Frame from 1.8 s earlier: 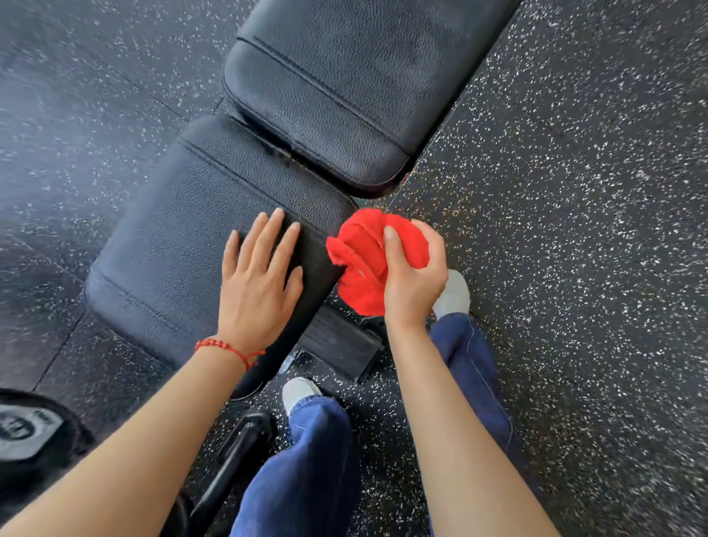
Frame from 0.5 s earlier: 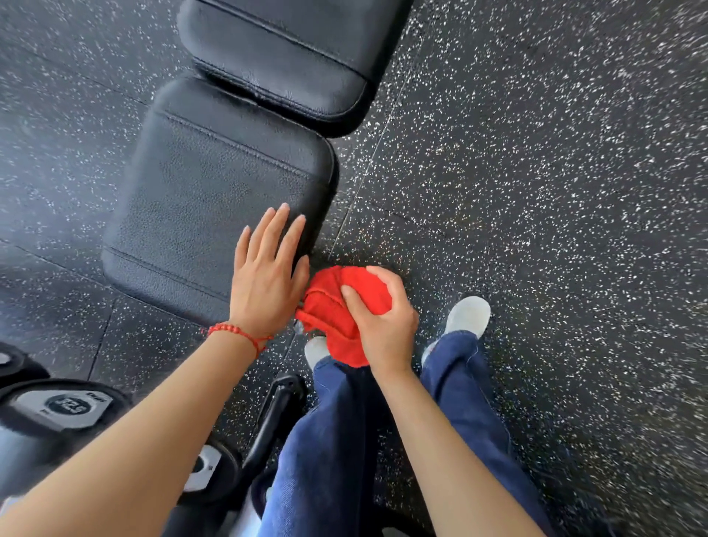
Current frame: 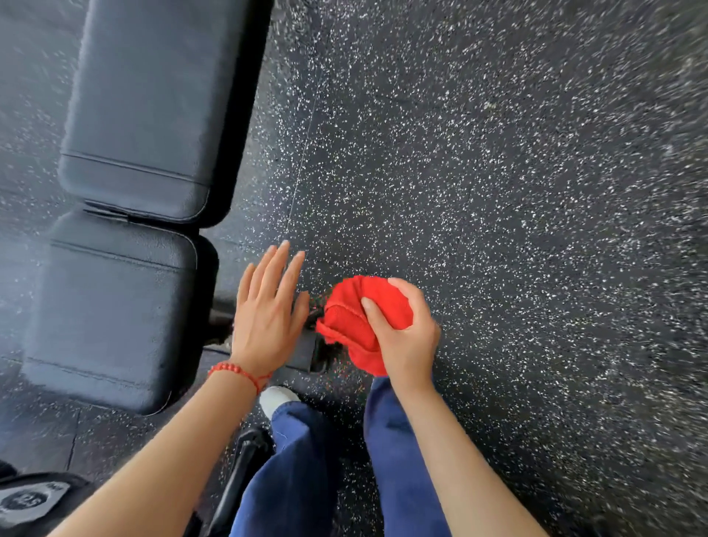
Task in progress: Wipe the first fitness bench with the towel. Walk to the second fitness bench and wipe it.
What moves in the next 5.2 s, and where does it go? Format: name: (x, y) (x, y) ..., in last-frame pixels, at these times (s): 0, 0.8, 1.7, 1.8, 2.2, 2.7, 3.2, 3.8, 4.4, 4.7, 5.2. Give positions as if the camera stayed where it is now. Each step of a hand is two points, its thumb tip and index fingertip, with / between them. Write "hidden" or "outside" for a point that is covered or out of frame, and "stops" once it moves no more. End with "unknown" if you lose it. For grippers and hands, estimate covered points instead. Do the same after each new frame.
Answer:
red towel: (366, 322) outside outside outside outside outside outside outside outside outside outside
left hand: (304, 294)/(300, 260) (662, 209)/(650, 175) outside outside outside outside outside outside outside outside outside
right hand: (363, 300)/(384, 279) outside outside outside outside outside outside outside outside outside outside

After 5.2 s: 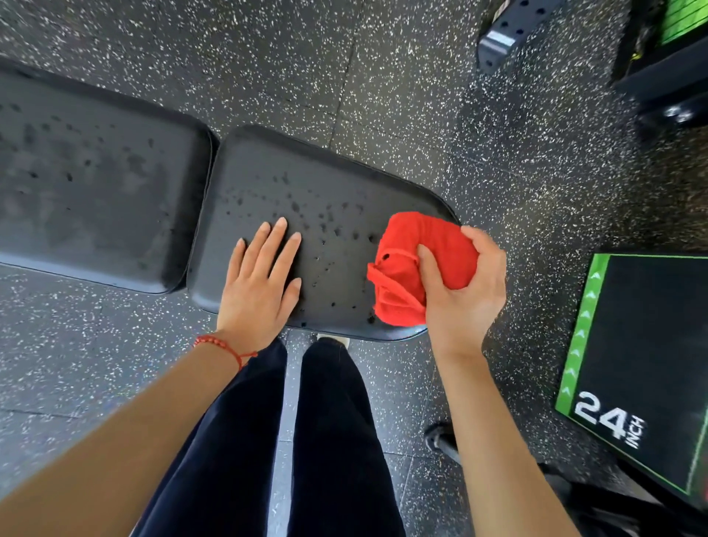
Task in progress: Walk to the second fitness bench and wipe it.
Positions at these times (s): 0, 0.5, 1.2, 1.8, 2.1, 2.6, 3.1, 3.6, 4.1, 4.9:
red towel: (421, 266) (396, 293) (359, 235) (300, 198) (301, 211) (281, 280) (235, 174) (221, 265) (197, 280) (138, 227)
left hand: (297, 272)/(293, 233) (296, 274)/(292, 236) (274, 263)/(259, 226) (259, 267)/(243, 231) (250, 268)/(241, 232) (191, 266)/(186, 237) (194, 269)/(191, 244) (185, 301)/(173, 269) (143, 282)/(135, 248) (65, 241)/(65, 206)
right hand: (422, 248)/(459, 230) (393, 283)/(428, 263) (353, 223)/(386, 198) (285, 175)/(312, 145) (293, 197)/(322, 173) (265, 259)/(291, 232) (214, 144)/(241, 116) (210, 250)/(229, 225) (187, 257)/(212, 231) (134, 210)/(168, 199)

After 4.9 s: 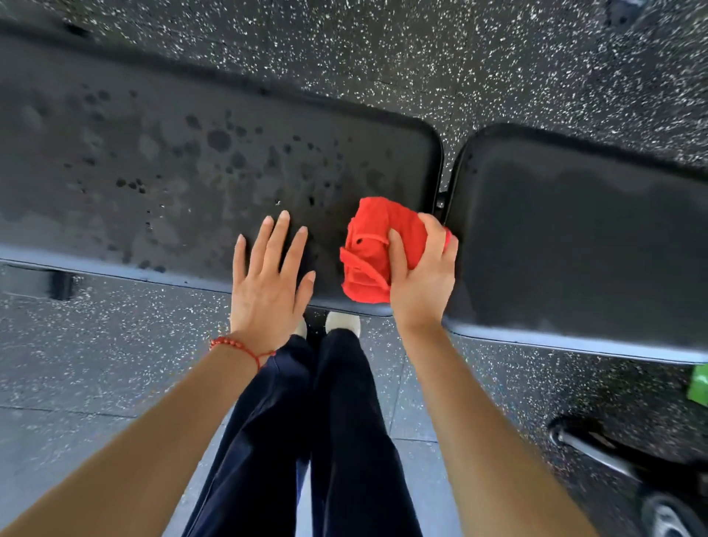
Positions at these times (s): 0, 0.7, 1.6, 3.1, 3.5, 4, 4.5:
red towel: (387, 249) (384, 158) (339, 218) (277, 144) (238, 249) (223, 108) (201, 225)
left hand: (308, 268)/(296, 230) (309, 265)/(296, 225) (266, 246)/(256, 208) (210, 256)/(207, 217) (162, 245)/(156, 203) (162, 242)/(155, 201) (136, 234)/(119, 191)
right hand: (389, 232)/(414, 216) (390, 131)/(415, 117) (335, 190)/(358, 171) (277, 119)/(309, 104) (233, 226)/(265, 211) (213, 66)/(250, 53) (190, 205)/(221, 187)

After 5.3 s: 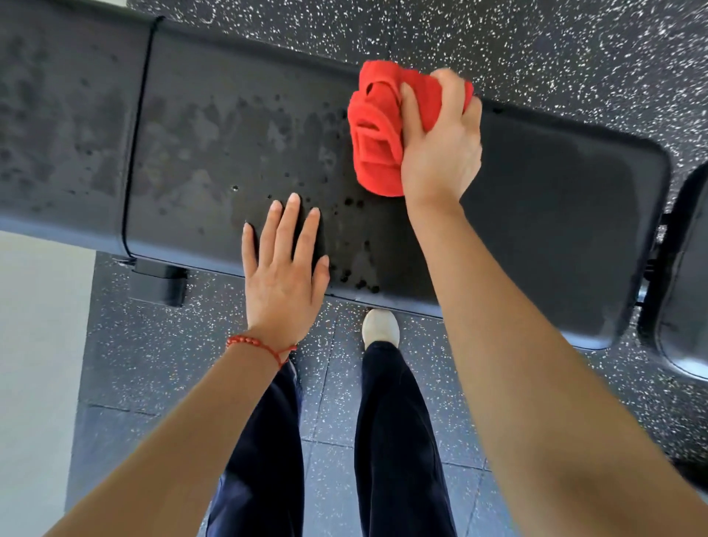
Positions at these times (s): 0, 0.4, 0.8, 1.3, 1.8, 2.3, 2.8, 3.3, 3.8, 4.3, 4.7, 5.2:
red towel: (398, 125) (348, 250) (331, 190) (298, 193) (265, 209) (253, 130) (210, 205) (185, 73) (126, 211) (71, 132) (22, 188) (35, 79)
left hand: (320, 252)/(309, 211) (267, 241)/(254, 194) (251, 226)/(242, 183) (228, 220)/(223, 173) (183, 206)/(179, 162) (177, 204)/(172, 158) (128, 187)/(119, 145) (122, 184)/(121, 144) (40, 185)/(42, 145) (6, 184)/(9, 144) outside outside
right hand: (409, 83)/(438, 69) (348, 226)/(370, 211) (330, 149)/(356, 138) (295, 166)/(324, 153) (261, 168)/(288, 157) (249, 98)/(280, 85) (201, 162)/(236, 156) (174, 24)/(213, 16) (117, 178)/(161, 172) (55, 93)/(98, 80) outside/(75, 148) outside/(59, 15)

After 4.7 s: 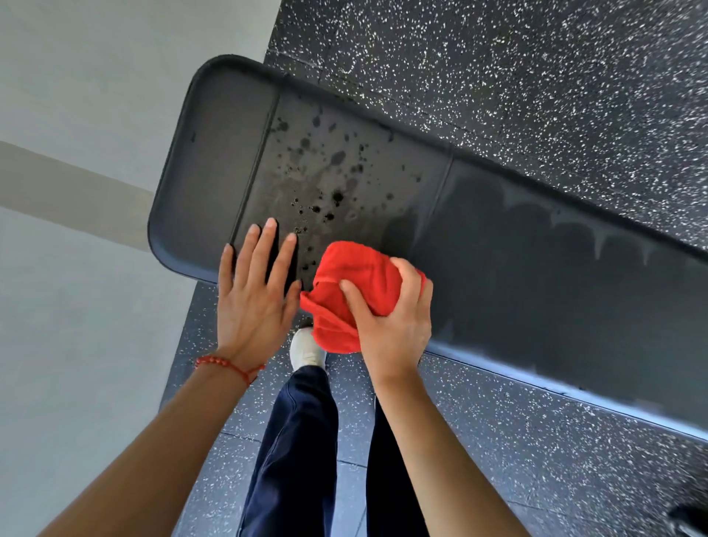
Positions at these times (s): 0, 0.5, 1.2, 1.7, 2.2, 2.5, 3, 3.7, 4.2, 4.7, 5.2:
red towel: (354, 293) (367, 197) (325, 224) (285, 232) (259, 200) (267, 123) (368, 139) (407, 225) (308, 336) (307, 350) (340, 348)
left hand: (296, 279)/(286, 237) (293, 278)/(287, 234) (255, 276)/(246, 235) (237, 262)/(228, 222) (207, 240)/(199, 201) (217, 246)/(212, 205) (271, 213)/(263, 172) (242, 237)/(264, 201) (230, 277)/(266, 243) (294, 296)/(330, 278) (301, 293)/(333, 276)
right hand: (343, 280)/(387, 258) (356, 164)/(402, 149) (312, 196)/(352, 174) (273, 211)/(317, 193) (240, 169)/(282, 147) (252, 82)/(299, 69) (365, 106)/(402, 100) (427, 205)/(453, 225) (332, 335)/(354, 352) (325, 349)/(341, 372) (355, 336)/(375, 369)

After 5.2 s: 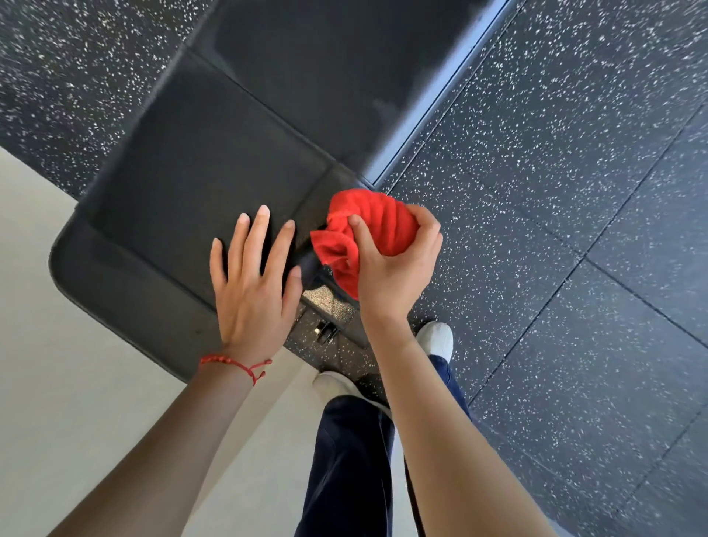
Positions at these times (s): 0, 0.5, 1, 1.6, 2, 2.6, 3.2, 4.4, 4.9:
red towel: (363, 238) (374, 236) (421, 170) (445, 146) (431, 160) (512, 48) (533, 23) outside outside
left hand: (292, 262)/(285, 222) (311, 202)/(308, 159) (317, 198)/(315, 153) (320, 195)/(317, 155) (319, 197)/(317, 158) (410, 57)/(412, 10) (440, 26)/outside outside outside
right hand: (352, 217)/(402, 208) (367, 220)/(409, 206) (419, 149)/(459, 148) (444, 117)/(481, 108) (434, 134)/(468, 135) (516, 17)/(550, 17) outside outside outside

